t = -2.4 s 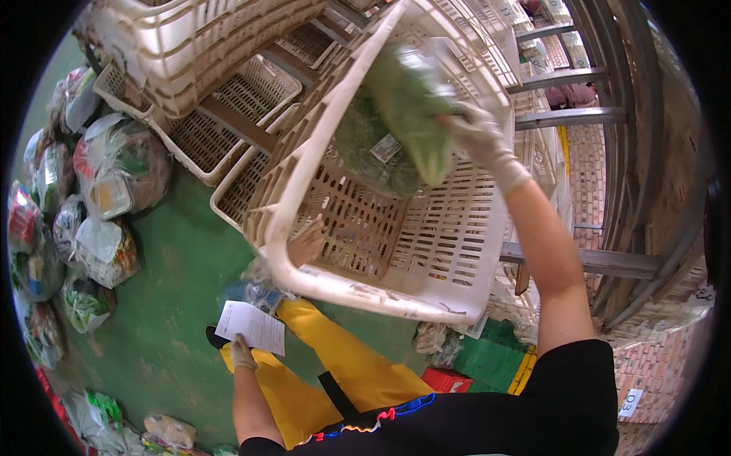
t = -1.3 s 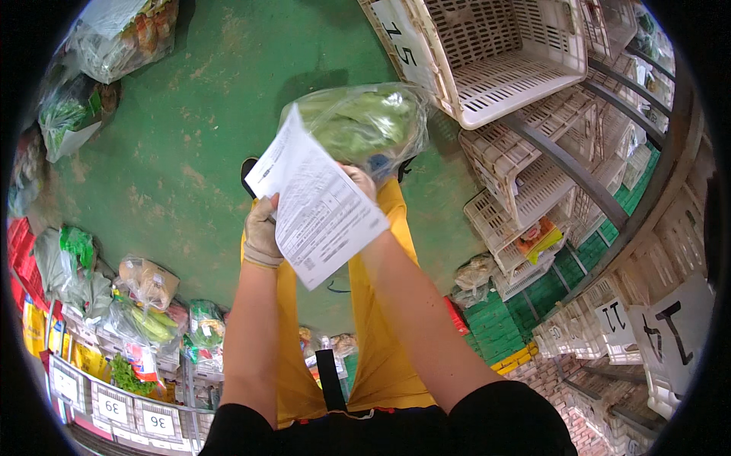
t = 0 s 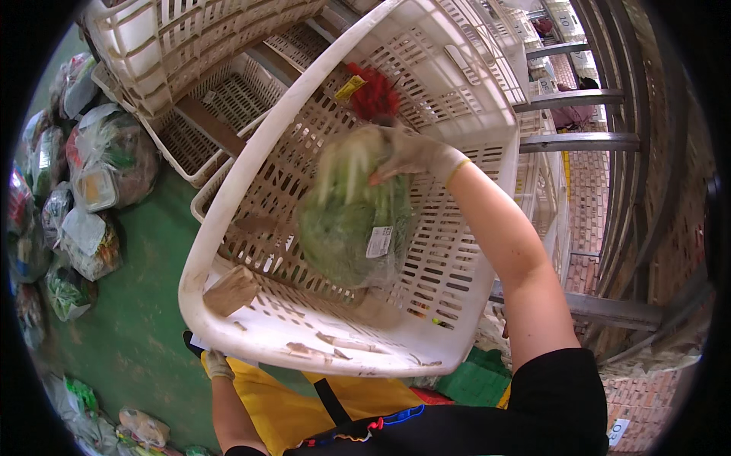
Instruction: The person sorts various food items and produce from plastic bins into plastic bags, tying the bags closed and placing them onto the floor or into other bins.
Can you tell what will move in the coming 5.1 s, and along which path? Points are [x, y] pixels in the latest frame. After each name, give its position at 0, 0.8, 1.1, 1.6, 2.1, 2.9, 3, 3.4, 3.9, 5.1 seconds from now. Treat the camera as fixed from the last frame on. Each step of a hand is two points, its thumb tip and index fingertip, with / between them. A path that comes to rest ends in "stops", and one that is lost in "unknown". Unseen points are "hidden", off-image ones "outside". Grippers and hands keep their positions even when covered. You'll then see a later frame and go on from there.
bagged leafy greens with white stems: [352, 211] [562, 249] outside [225, 334] [220, 305] [217, 320] [217, 320] [217, 320] [217, 320] [217, 313]
red mesh produce bag: [372, 93] [548, 88] [299, 370] [217, 308] hidden hidden hidden hidden hidden [227, 338]
printed order sheet: [200, 341] [210, 335] [195, 339] [192, 343] [207, 345] [207, 354] [220, 353] [224, 344] [223, 303] [196, 304]
large clear plastic bag: [234, 296] [234, 296] [234, 296] [234, 296] [234, 296] [237, 310] [229, 313] [211, 315] stops
left hand: [211, 341]/[214, 341] [199, 343]/[208, 338] [195, 343]/[198, 333] [187, 355]/[195, 345] [202, 359]/[211, 352] [206, 369]/[215, 361] [219, 370]/[222, 364] [212, 361]/[214, 357] [223, 361]/[225, 356] [211, 325]/[214, 331]
right hand: [370, 175]/[368, 127] [601, 225]/[606, 160] [396, 454]/[407, 383] [266, 319]/[264, 315] [253, 302]/[253, 298] [292, 324]/[294, 307] [281, 328]/[283, 313] [220, 328]/[222, 323] [249, 290]/[253, 282] [240, 331]/[241, 324]

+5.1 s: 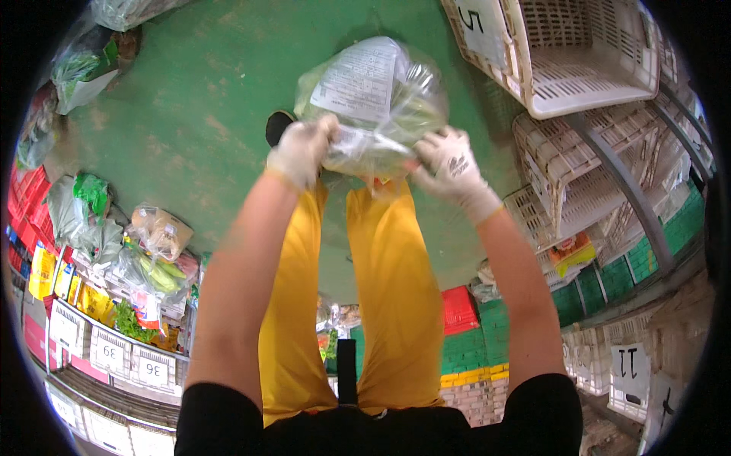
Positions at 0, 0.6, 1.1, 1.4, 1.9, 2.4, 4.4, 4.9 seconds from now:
bagged leafy greens with white stems: [388, 120] [387, 103] [322, 127] [112, 232] [59, 165] [51, 168] hidden hidden
red mesh produce bag: [383, 182] [369, 170] [161, 178] [103, 189] [59, 201] [49, 193] hidden hidden
printed order sheet: [358, 82] [352, 79] [317, 109] [121, 196] [67, 132] [65, 140] stops
large clear plastic bag: [371, 108] [364, 101] [325, 120] [132, 205] [69, 149] [75, 141] stops
left hand: [348, 133]/[348, 147] [345, 109]/[353, 115] [345, 199]/[337, 195] [119, 327]/[109, 323] [194, 353]/[190, 341] [190, 349]/[196, 347] unknown
right hand: [404, 169]/[412, 155] [386, 165]/[386, 146] [351, 165]/[364, 161] [162, 271]/[178, 259] [79, 160]/[86, 149] [84, 197]/[91, 190] unknown

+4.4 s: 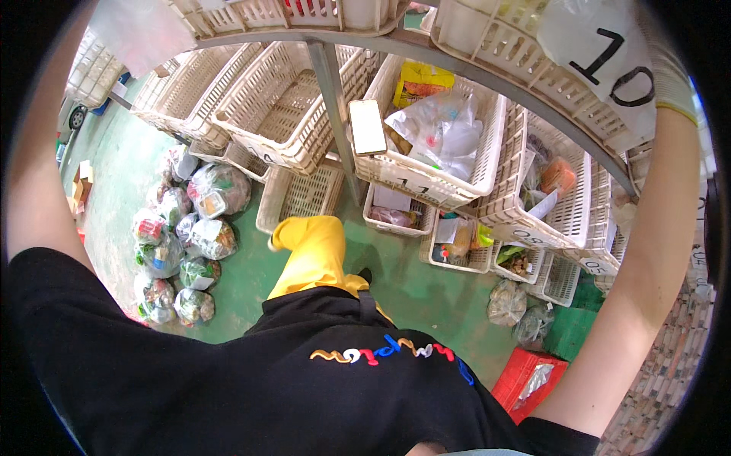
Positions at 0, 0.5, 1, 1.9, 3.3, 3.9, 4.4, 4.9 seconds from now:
white plastic crate: [291, 14] [32, 182] [143, 278] [275, 229] stops
large clear plastic bag: hidden hidden hidden hidden [189, 180] [225, 238] [232, 268] [237, 259]
small yellow-green packet: hidden [53, 123] [81, 218] [256, 202] [263, 196] stops
red noodle packet: hidden hidden [148, 211] [282, 218] [289, 223] stops
red noodle packet: hidden hidden [146, 307] [272, 249] [278, 243] stops
white and green food packet: hidden hidden [100, 226] [270, 214] hidden [277, 212] stops
printed order sheet: hidden hidden [126, 295] [259, 237] hidden [261, 231] stops
left hand: outside [40, 262]/[32, 247] [97, 310]/[101, 300] [242, 231]/[249, 226] [158, 189]/[190, 186] [207, 229]/[210, 234] [192, 249]/[194, 255] [206, 272]/[208, 272]

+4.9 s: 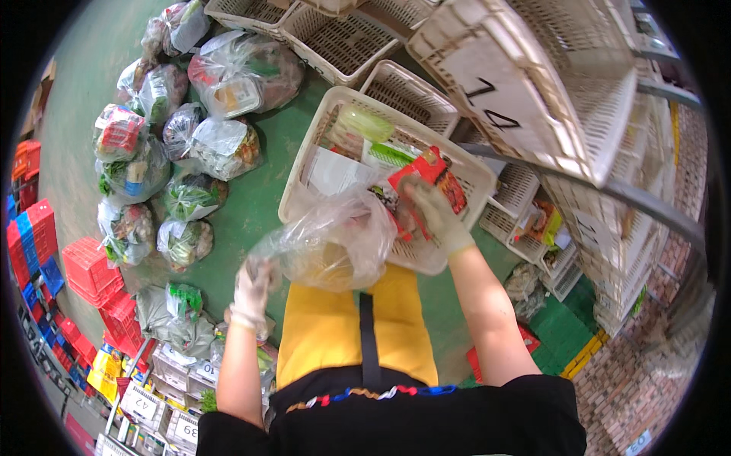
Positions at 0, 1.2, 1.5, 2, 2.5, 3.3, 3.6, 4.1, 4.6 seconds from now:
large clear plastic bag: [329, 239] [361, 211] [362, 212] [344, 214] [351, 213] [324, 215] [326, 216] [323, 220] [349, 204]
small yellow-green packet: [363, 123] [357, 201] [356, 199] [358, 194] [365, 194] [358, 189] hidden hidden hidden
red noodle packet: [432, 185] [420, 189] [436, 216] [364, 199] [360, 203] hidden hidden hidden hidden
red noodle packet: [394, 211] [394, 211] [394, 211] [386, 216] [438, 286] [331, 192] [330, 195] [328, 194] [359, 176]
red noodle packet: hidden hidden hidden hidden hidden [333, 150] [328, 148] [441, 162] [357, 235]
printed order sheet: [340, 177] [340, 177] [340, 177] [340, 177] [340, 177] [352, 248] [358, 357] [330, 347] [326, 334]
left hand: [266, 263]/[266, 257] [330, 288]/[335, 271] [327, 271]/[323, 256] [254, 270]/[271, 234] [321, 289]/[323, 284] [322, 338]/[308, 290] [310, 328]/[324, 312] [285, 325]/[293, 322] [308, 280]/[328, 236]
right hand: [403, 196]/[396, 183] [426, 185]/[446, 172] [446, 196]/[452, 192] [400, 235]/[406, 226] [472, 304]/[469, 287] [392, 248]/[385, 236] [340, 171]/[334, 151] [456, 197]/[465, 179] [354, 252]/[342, 228]

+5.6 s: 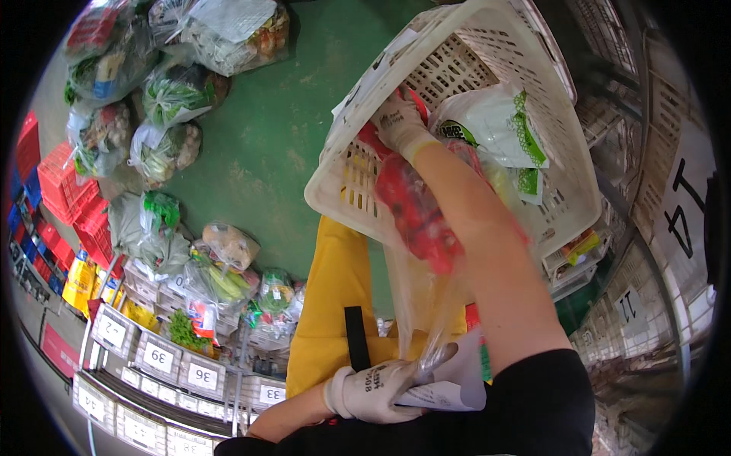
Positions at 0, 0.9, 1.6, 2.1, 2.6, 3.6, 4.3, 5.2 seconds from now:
large clear plastic bag: [440, 234] [455, 245] [524, 246] [496, 188] [502, 219] [501, 197] [500, 192] [496, 202]
red noodle packet: [425, 211] [463, 237] hidden hidden hidden hidden hidden hidden
red noodle packet: [394, 120] [511, 148] [460, 165] [487, 188] [505, 221] [502, 201] [501, 196] [496, 201]
printed order sheet: [451, 376] [403, 380] [433, 281] [468, 280] [474, 305] [459, 282] [460, 280] [448, 283]
left hand: [417, 411]/[443, 353] [381, 410]/[388, 381] [419, 334]/[402, 260] [363, 336]/[379, 249] [447, 301]/[444, 281] [431, 291]/[430, 272] [428, 291]/[428, 268] [423, 291]/[421, 273]
right hand: [385, 126]/[377, 108] [540, 186]/[539, 151] [427, 267]/[424, 225] [529, 299]/[521, 261] [529, 312]/[511, 276] [513, 284]/[501, 284] [516, 286]/[503, 277] [499, 293]/[488, 276]

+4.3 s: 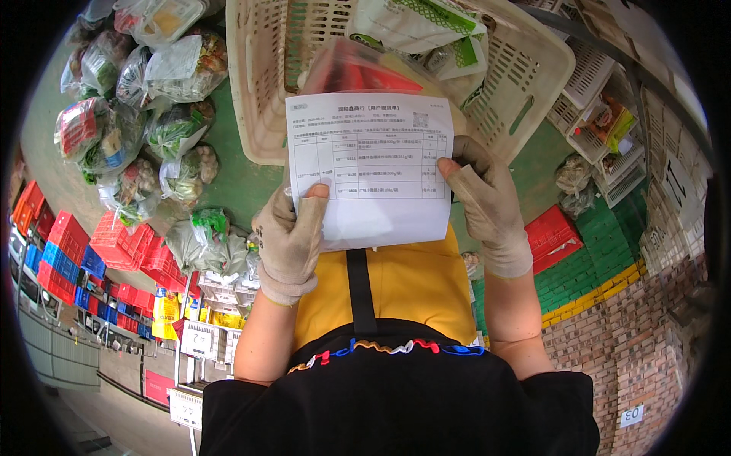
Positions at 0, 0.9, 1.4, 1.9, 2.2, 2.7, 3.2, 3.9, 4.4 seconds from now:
large clear plastic bag: [365, 71] [376, 82] [365, 114] [345, 96] [341, 82] [355, 97] [375, 89] [496, 159] [419, 106]
small yellow-green packet: hidden hidden [410, 70] [392, 54] [381, 45] hidden hidden hidden hidden
red noodle packet: [363, 74] [367, 81] [372, 102] [333, 88] [327, 79] [316, 59] [338, 49] [462, 119] [388, 72]
white and green food packet: [413, 23] [413, 23] [413, 23] [420, 31] [530, 164] [373, 93] [373, 88] [522, 161] [422, 100]
white and green food packet: [459, 62] [459, 62] [459, 62] [459, 62] [459, 62] [459, 62] [490, 62] [589, 308] [465, 220]
printed order sheet: [370, 171] [369, 179] [349, 271] [299, 249] [291, 223] [355, 260] [315, 225] [436, 247] [322, 203]
left hand: [320, 189]/[325, 169] [322, 191]/[325, 176] [293, 269]/[297, 223] [242, 253]/[249, 205] [236, 211]/[264, 154] [310, 241]/[331, 186] [284, 213]/[308, 173] [421, 265]/[421, 179] [294, 201]/[326, 157]
right hand: [442, 160]/[430, 155] [429, 174]/[418, 160] [430, 97]/[447, 65] [455, 33]/[443, 15] [573, 232]/[589, 168] [365, 176]/[370, 157] [428, 72]/[439, 75] [545, 309]/[559, 281] [477, 251]/[469, 221]

